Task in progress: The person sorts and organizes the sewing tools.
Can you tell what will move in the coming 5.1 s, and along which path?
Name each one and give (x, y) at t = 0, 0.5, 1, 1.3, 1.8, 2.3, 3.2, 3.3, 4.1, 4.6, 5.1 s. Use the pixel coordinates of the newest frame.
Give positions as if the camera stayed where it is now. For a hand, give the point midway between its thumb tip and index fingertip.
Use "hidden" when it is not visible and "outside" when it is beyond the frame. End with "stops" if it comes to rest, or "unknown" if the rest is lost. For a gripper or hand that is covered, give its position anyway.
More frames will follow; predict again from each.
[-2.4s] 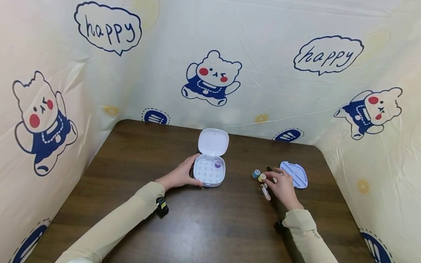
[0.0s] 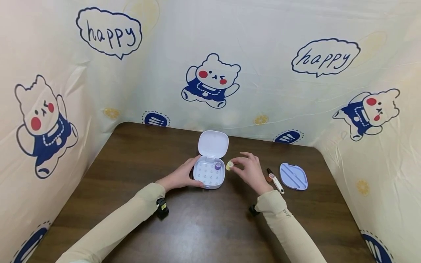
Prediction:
yellow thread spool: (230, 166) (223, 166) (217, 164) (214, 163) stops
right hand: (224, 165) (218, 167) (212, 164) (209, 163) (206, 163) (206, 163) (207, 164) (207, 165) (207, 165) (208, 164) (212, 165)

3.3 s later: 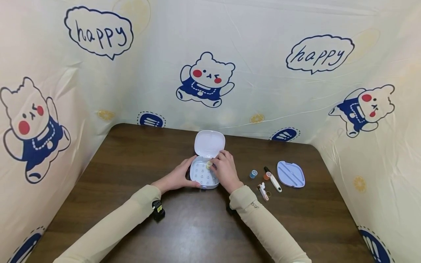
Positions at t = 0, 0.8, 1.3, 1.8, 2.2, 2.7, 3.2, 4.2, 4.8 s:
right hand: (204, 165) (204, 165) (205, 164) (209, 165) (215, 165) (225, 166) (239, 169) (262, 172) (263, 174)

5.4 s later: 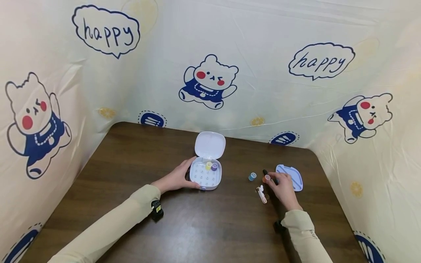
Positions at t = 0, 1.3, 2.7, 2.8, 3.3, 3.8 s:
orange thread spool: (266, 179) (267, 176) (253, 171) (252, 170) (243, 167) (236, 165)
right hand: (262, 177) (262, 177) (249, 171) (247, 170) (239, 167) (230, 165)

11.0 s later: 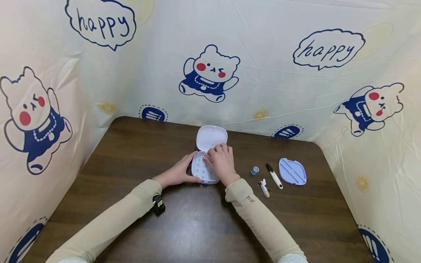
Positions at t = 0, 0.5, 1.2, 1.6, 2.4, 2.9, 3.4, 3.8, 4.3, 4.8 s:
right hand: (201, 157) (201, 158) (202, 159) (207, 158) (231, 160) (245, 163) (251, 167) (252, 170) stops

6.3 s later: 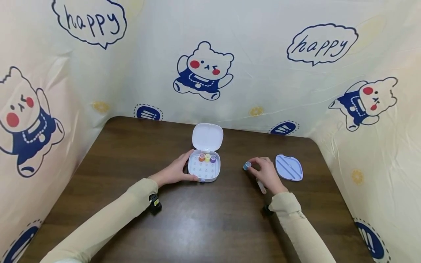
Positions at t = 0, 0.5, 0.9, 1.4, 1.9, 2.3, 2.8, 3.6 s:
blue thread spool: (247, 166) (244, 165) (240, 165) (236, 163) (231, 161) (227, 158) (221, 156) (209, 156)
right hand: (243, 165) (239, 165) (236, 163) (231, 162) (226, 160) (222, 158) (215, 157) (203, 156)

